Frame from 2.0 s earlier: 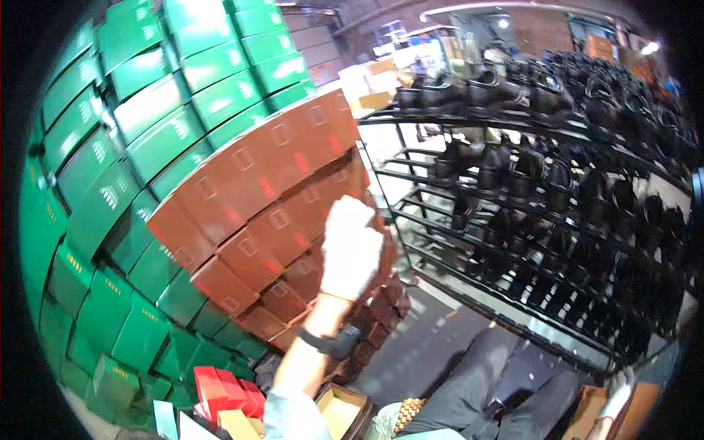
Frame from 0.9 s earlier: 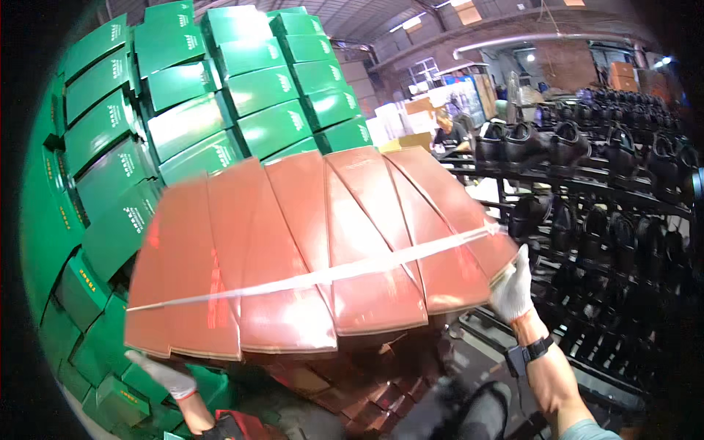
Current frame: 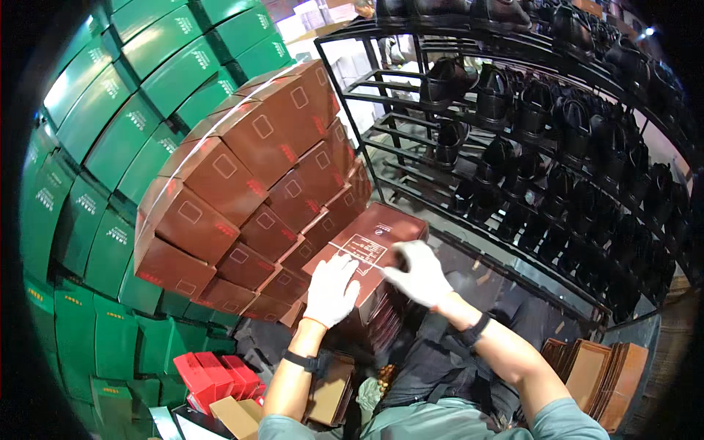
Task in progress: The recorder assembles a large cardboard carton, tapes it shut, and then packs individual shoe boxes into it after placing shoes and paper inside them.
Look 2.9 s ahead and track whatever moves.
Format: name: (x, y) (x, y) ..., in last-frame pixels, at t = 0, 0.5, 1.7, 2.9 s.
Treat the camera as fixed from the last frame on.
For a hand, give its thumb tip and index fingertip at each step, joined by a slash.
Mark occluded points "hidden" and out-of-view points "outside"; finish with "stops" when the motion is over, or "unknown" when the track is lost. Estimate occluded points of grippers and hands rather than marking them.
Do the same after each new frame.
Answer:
bundle of nested brown shoe boxes: (368, 269) (366, 258) (378, 282) (414, 285)
white plastic strap: (357, 256) (374, 234) (597, 307) hidden
left hand: (355, 284)/(354, 265) (378, 276)/(373, 253) (357, 289)/(355, 265) (342, 272)/(341, 261)
right hand: (387, 271)/(397, 248) (402, 233)/(407, 235) (616, 314)/(613, 314) outside

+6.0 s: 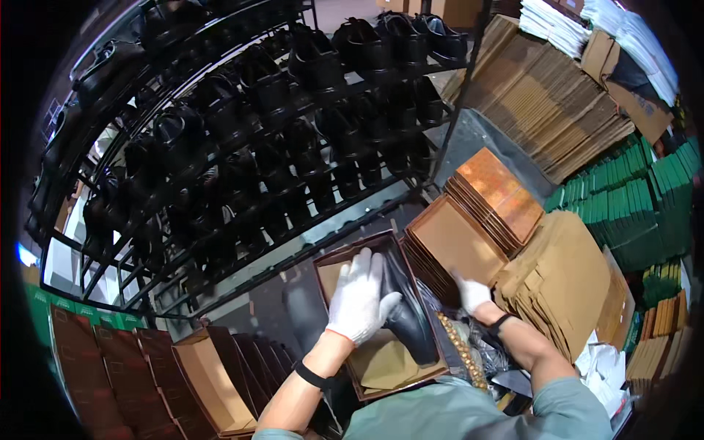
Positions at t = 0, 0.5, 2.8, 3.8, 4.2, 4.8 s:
brown shoe box: (380, 319) (351, 349) hidden hidden hidden hidden
orange patterned box lid: (456, 242) (398, 313) hidden (394, 290) stops
brown shoe box: (215, 379) (215, 379) (215, 379) (347, 334) (348, 328) (350, 335)
orange patterned box lid: hidden (448, 248) (448, 248) (453, 240) (457, 232) (486, 207)
tan wrapping paper sheet: (561, 280) (561, 280) (334, 289) (361, 364) (341, 351) (346, 347)
black leather shoe: hidden hidden outside (367, 307) stops
left hand: (394, 296)/(377, 256) (377, 381)/(334, 345) (278, 340)/(279, 323) (334, 302)/(295, 258) (313, 344)/(268, 318) (331, 379)/(293, 349)
right hand: (460, 285)/(463, 262) (463, 331)/(461, 298) outside (429, 255)/(436, 239) (469, 275)/(467, 275) (537, 254)/(513, 246)

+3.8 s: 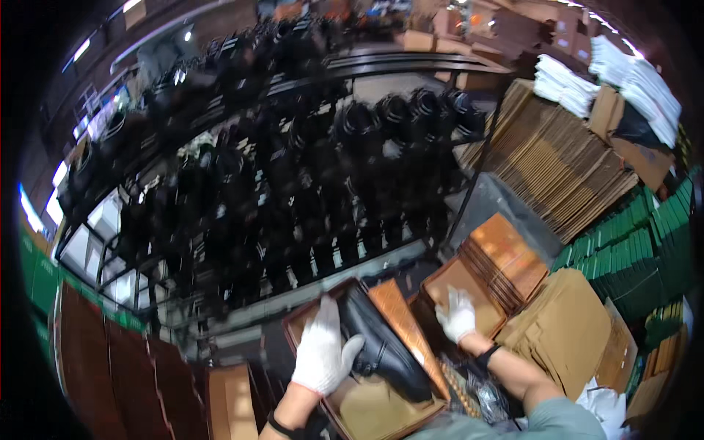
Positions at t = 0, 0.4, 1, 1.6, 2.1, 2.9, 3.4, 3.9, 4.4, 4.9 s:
brown shoe box: (363, 368) (364, 364) (365, 370) (323, 323) (371, 186) (437, 6) stops
orange patterned box lid: (462, 297) (467, 290) (492, 267) (398, 328) (453, 319) outside stops
brown shoe box: (233, 405) (233, 405) (233, 405) hidden hidden hidden (225, 387) (367, 367) (373, 367) (380, 367)
tan wrapping paper sheet: (368, 401) (352, 388) (357, 385) hidden hidden hidden hidden hidden hidden hidden
tan wrapping paper sheet: hidden hidden hidden (565, 328) (565, 328) (565, 328) (566, 325) (566, 331) (412, 333) (365, 353)
black leather shoe: (296, 51) (296, 51) (296, 51) (296, 51) (296, 51) (296, 51) (296, 51) (296, 51) (296, 51) (316, 77)
black leather shoe: (243, 68) (243, 68) (243, 68) (243, 68) (243, 68) (243, 68) (243, 68) (243, 68) (243, 68) (278, 99)
left hand: (354, 341)/(326, 300) (332, 374)/(296, 347) (345, 404)/(312, 377) (354, 319)/(341, 282) (391, 278)/(381, 250) (362, 186)/(336, 141) (256, 414)/(240, 400) (331, 389)/(338, 386) (367, 345)/(366, 335) (316, 357)/(318, 354)
right hand: (439, 309)/(447, 295) (476, 330)/(474, 330) (534, 305)/(514, 300) (429, 315)/(433, 257) (501, 346)/(477, 305) (556, 101)/(546, 86) (545, 350)/(548, 350) (552, 312)/(551, 316) (344, 139)/(356, 114) (345, 63)/(324, 63)

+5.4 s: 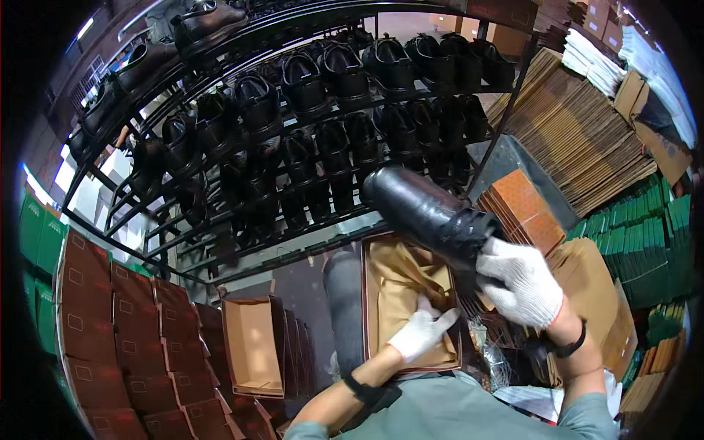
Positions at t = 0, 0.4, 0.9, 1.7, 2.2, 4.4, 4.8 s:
brown shoe box: (410, 306) (431, 276) (425, 286) (367, 317) hidden (428, 353) hidden
orange patterned box lid: (489, 254) (489, 254) (502, 240) (419, 307) (446, 268) stops
brown shoe box: (253, 345) (253, 345) (253, 345) (253, 345) (259, 322) (412, 335) (390, 296)
tan wrapping paper sheet: (407, 297) (406, 269) (407, 305) hidden hidden hidden hidden
tan wrapping paper sheet: hidden (581, 300) (581, 300) (581, 300) (584, 291) (346, 269) (378, 282)
black leather shoe: (435, 218) (444, 282) (443, 285) hidden hidden hidden hidden
black leather shoe: (209, 22) hidden hidden hidden hidden (394, 85) (395, 178)
left hand: (452, 329)/(443, 306) (428, 291)/(418, 260) (402, 314)/(379, 277) (390, 261)/(383, 246) (275, 333)/(264, 315) (294, 293)/(297, 272) (444, 305)/(426, 281)
right hand: (487, 287)/(477, 272) (452, 242)/(458, 215) (513, 279)/(518, 278) (458, 255)/(457, 232) (557, 301)/(562, 297) (434, 99)/(422, 79) (484, 232)/(478, 218)

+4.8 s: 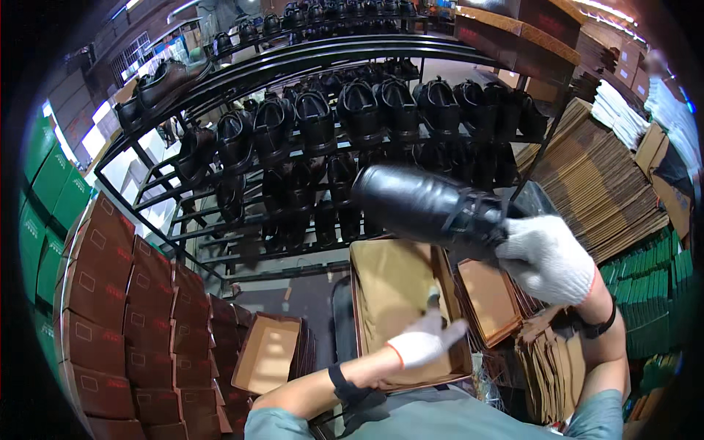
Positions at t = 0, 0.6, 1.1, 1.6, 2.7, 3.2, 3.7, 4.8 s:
brown shoe box: hidden hidden hidden hidden hidden (507, 76) outside hidden
orange patterned box lid: (465, 295) (465, 295) (465, 295) hidden hidden (536, 53) hidden hidden
brown shoe box: (409, 316) (417, 297) (420, 298) (414, 309) (441, 274) (553, 70) hidden hidden
orange patterned box lid: (487, 297) (490, 293) (495, 286) (528, 247) (477, 308) (613, 115) hidden hidden
brown shoe box: (267, 354) (267, 354) (267, 354) (267, 354) (267, 354) hidden hidden (300, 285)
tan wrapping paper sheet: (398, 302) (403, 350) (402, 346) (393, 336) hidden hidden hidden hidden
black leather shoe: (435, 211) (432, 290) (438, 300) (433, 302) hidden hidden hidden hidden
left hand: (455, 331)/(442, 307) (414, 286)/(402, 239) (404, 295)/(392, 259) (365, 345)/(353, 319) (453, 244)/(442, 229) (549, 61)/(538, 50) unknown
right hand: (504, 266)/(500, 254) (475, 320)/(480, 315) (487, 320)/(491, 319) (558, 288)/(544, 282) (516, 271)/(523, 248) (619, 262)/(616, 210) unknown

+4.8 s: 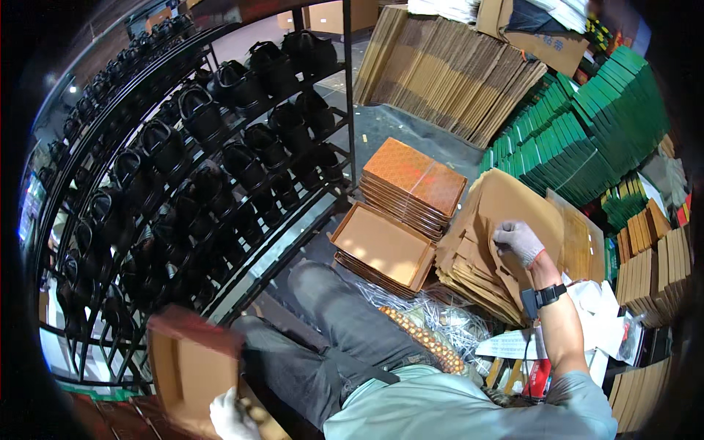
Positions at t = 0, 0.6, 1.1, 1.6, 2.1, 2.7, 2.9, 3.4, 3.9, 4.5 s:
brown shoe box: (196, 368) (279, 334) hidden hidden hidden (289, 326) (308, 322) (307, 328) (259, 348) (166, 52)
orange patterned box lid: (383, 244) (383, 244) (383, 244) (383, 244) (383, 244) (383, 244) (386, 240) (374, 222) (308, 332) outside
tan wrapping paper sheet: (512, 231) (397, 237) (267, 301) (258, 331) (232, 375) (292, 361) (310, 356) (296, 352) hidden hidden
black leather shoe: hidden hidden hidden (35, 253) (284, 257) (316, 301) (335, 302) (323, 307) hidden hidden
left hand: (245, 403)/(235, 392) (392, 306)/(361, 276) (283, 338)/(272, 340) (269, 347)/(270, 352) (236, 365)/(244, 356) (295, 307)/(260, 284) (315, 301)/(288, 270) (318, 382)/(274, 364) (243, 315)/(259, 288) (214, 164)/(152, 65)
right hand: (492, 239)/(492, 243) (361, 219)/(358, 226) unknown

